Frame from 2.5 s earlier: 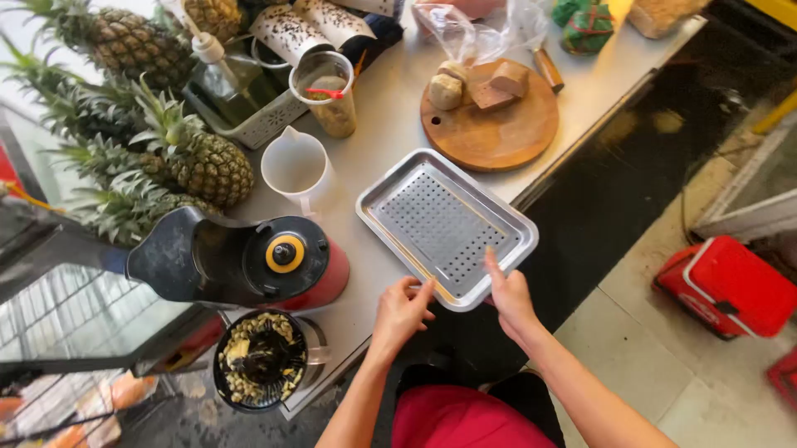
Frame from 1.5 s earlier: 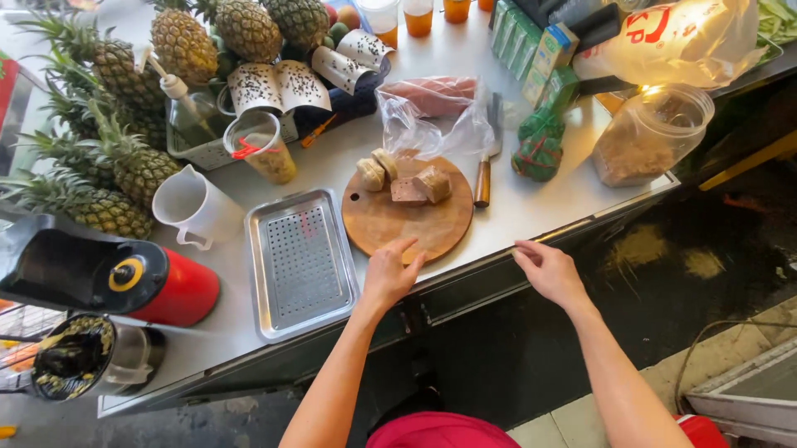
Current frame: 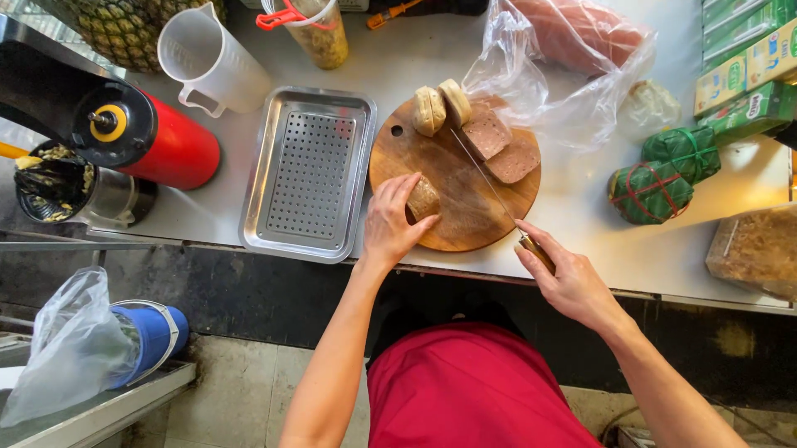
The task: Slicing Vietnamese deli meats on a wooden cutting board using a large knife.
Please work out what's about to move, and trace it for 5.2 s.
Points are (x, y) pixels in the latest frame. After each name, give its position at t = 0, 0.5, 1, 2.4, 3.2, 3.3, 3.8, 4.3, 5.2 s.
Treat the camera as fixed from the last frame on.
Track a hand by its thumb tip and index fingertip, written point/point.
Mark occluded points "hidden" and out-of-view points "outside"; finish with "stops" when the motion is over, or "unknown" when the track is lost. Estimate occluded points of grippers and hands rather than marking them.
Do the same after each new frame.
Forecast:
large knife with wooden handle: (504, 209) (448, 229) (448, 233) (460, 246) (461, 245) (446, 224) (461, 247) (451, 238) (454, 243)
brown deli meat portion: (422, 199) (414, 201) (411, 201) stops
left hand: (435, 219)/(416, 174) (425, 212)/(416, 188) (426, 212)/(416, 188) (422, 212)/(412, 188) (420, 213)/(411, 187) stops
right hand: (520, 255)/(519, 222) (461, 264)/(466, 234) (466, 266)/(469, 239) (484, 284)/(482, 258) (482, 279)/(480, 255) (464, 252)/(463, 230) (486, 285)/(482, 259) (474, 272)/(470, 248) (477, 276)/(473, 252)

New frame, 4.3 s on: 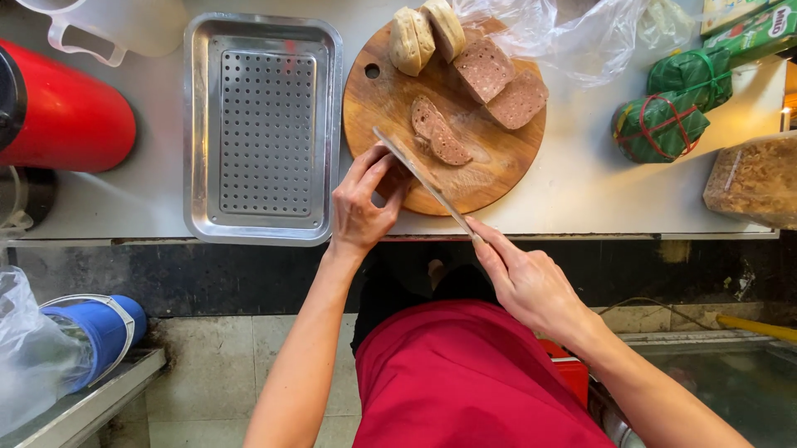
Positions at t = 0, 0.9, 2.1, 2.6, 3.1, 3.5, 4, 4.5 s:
large knife with wooden handle: (450, 209) (455, 216) (454, 213) (435, 188) (451, 211) (423, 177) (429, 188) (442, 202)
right hand: (483, 249)/(472, 219) (488, 255)/(477, 225) (491, 253)/(480, 229) (472, 223)/(459, 202) (489, 248)/(476, 224) (457, 207)/(450, 194) (468, 224)/(453, 200) (476, 236)/(463, 215)

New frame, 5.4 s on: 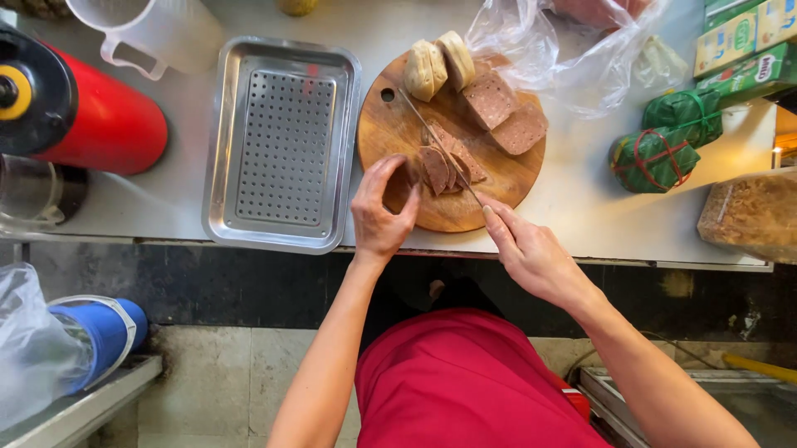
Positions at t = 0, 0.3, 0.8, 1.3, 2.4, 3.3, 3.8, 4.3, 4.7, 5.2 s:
large knife with wooden handle: (462, 177) (472, 190) (477, 223) (534, 256) (346, 165) (539, 181) (579, 170) (500, 169) (468, 215) (485, 233)
brown deli meat portion: (441, 165) (454, 157) (454, 157) (456, 152) (291, 84) (245, 70) stops
brown deli meat portion: (489, 100) (489, 100) (489, 100) (489, 100) (489, 100) (473, 97) (487, 77) (437, 172) (426, 188) (425, 186)
left hand: (417, 185)/(402, 157) (441, 178)/(444, 155) (432, 131)/(424, 105) (474, 155)/(429, 108) (321, 81)/(310, 62) (476, 123)/(467, 89) (498, 94)/(492, 58) (443, 190)/(432, 147) (433, 191)/(429, 169) (437, 194)/(427, 170)
right hand: (489, 219)/(483, 194) (492, 244)/(496, 203) (503, 278)/(501, 241) (555, 297)/(535, 276) (360, 173)/(347, 171) (551, 224)/(530, 203) (596, 212)/(573, 197) (512, 233)/(523, 178) (489, 262)/(492, 223) (508, 277)/(507, 240)

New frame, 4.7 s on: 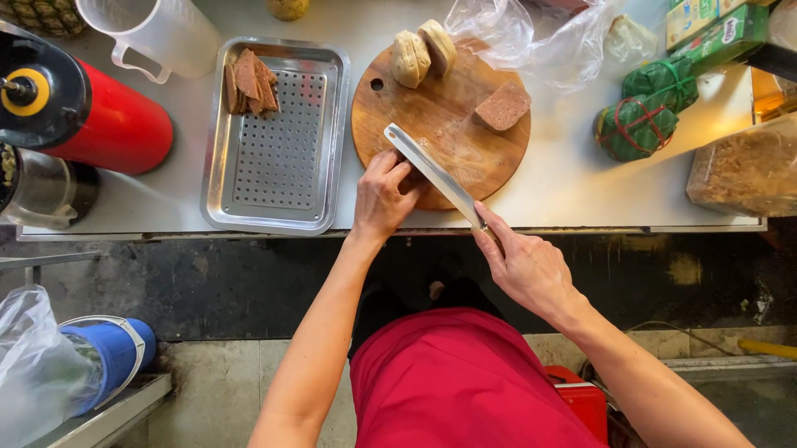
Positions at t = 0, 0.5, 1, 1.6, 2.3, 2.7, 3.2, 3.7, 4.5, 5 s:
large knife with wooden handle: (456, 197) (474, 213) (476, 211) (472, 200) (465, 209) (451, 184) (473, 218) (469, 211) (472, 218) (448, 185)
brown deli meat portion: (416, 178) (415, 176) (413, 170) (411, 174) (408, 175) (413, 179) (407, 178) (406, 179) stops
right hand: (479, 237)/(479, 202) (499, 250)/(496, 219) (504, 246)/(498, 217) (502, 232)/(496, 210) (491, 242)/(487, 216) (476, 218)/(472, 191) (503, 252)/(498, 225) (500, 246)/(493, 218) (507, 255)/(499, 226) (479, 215)/(468, 191)

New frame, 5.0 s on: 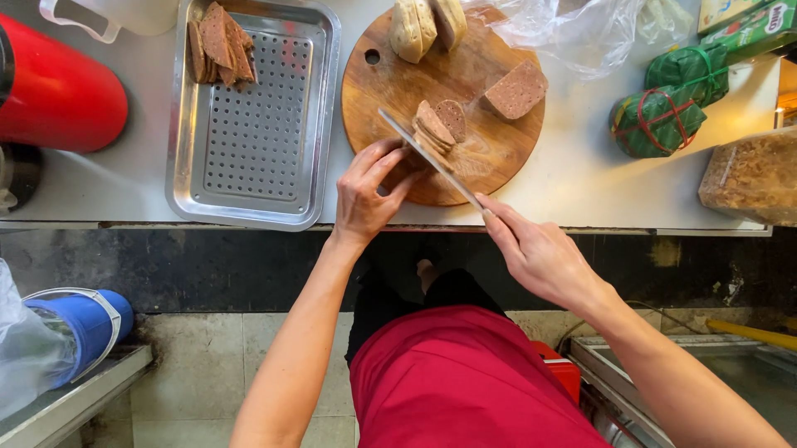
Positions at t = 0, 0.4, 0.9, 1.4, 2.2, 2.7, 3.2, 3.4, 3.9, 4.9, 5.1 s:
large knife with wooden handle: (457, 184) (465, 203) (460, 203) (441, 163) (429, 172) (441, 184) (447, 191) (433, 173) (464, 170) (507, 211) (477, 216)
brown deli meat portion: (402, 169) (401, 170) (398, 173) (399, 168) (397, 169) (393, 173) (393, 172) (394, 170) (421, 155) (438, 140) (434, 143)
left hand: (416, 174)/(408, 148) (412, 176)/(403, 150) (414, 174)/(403, 153) (411, 176)/(400, 152) (409, 177)/(397, 155) (408, 172)/(397, 153) (408, 174)/(397, 153) (408, 178)/(396, 156) (398, 147)/(392, 133) (459, 141)/(411, 104) (446, 135)/(430, 104)
right hand: (489, 221)/(478, 192) (497, 241)/(488, 211) (496, 243)/(487, 210) (472, 200)/(464, 178) (467, 202)/(457, 181) (481, 219)/(466, 197) (488, 226)/(475, 204) (472, 209)/(462, 190) (487, 210)/(487, 173) (530, 236)/(505, 223) (503, 237)/(479, 234)

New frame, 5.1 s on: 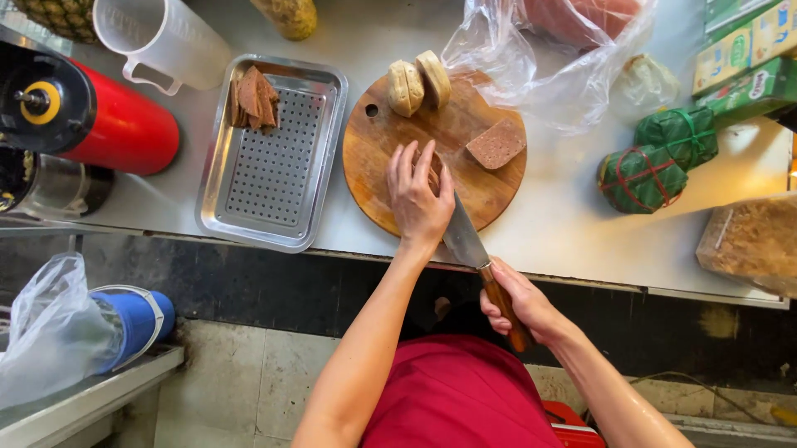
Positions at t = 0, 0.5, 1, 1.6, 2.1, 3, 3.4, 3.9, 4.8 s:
large knife with wooden handle: (471, 246) (355, 185) (467, 183) (570, 192) (451, 216) (451, 251) (450, 253) (432, 215) (452, 260)
brown deli meat portion: (431, 175) (316, 109) (282, 105) stops
brown deli meat portion: (496, 144) (496, 144) (496, 144) (476, 174) (414, 208) (413, 211) (411, 210) (410, 208) (406, 216)
left hand: (444, 170)/(430, 143) (333, 103)/(324, 82) (353, 98)/(342, 75) (474, 209)/(491, 149) (429, 227)/(416, 182) (423, 228)/(410, 202) stops
right hand: (493, 268)/(472, 264) (373, 189)/(365, 203) (490, 207)/(466, 215) (593, 218)/(568, 227) (466, 262)/(469, 224) (464, 294)/(472, 260) (467, 299)/(474, 268) (449, 251)/(454, 224) (469, 304)/(475, 273)

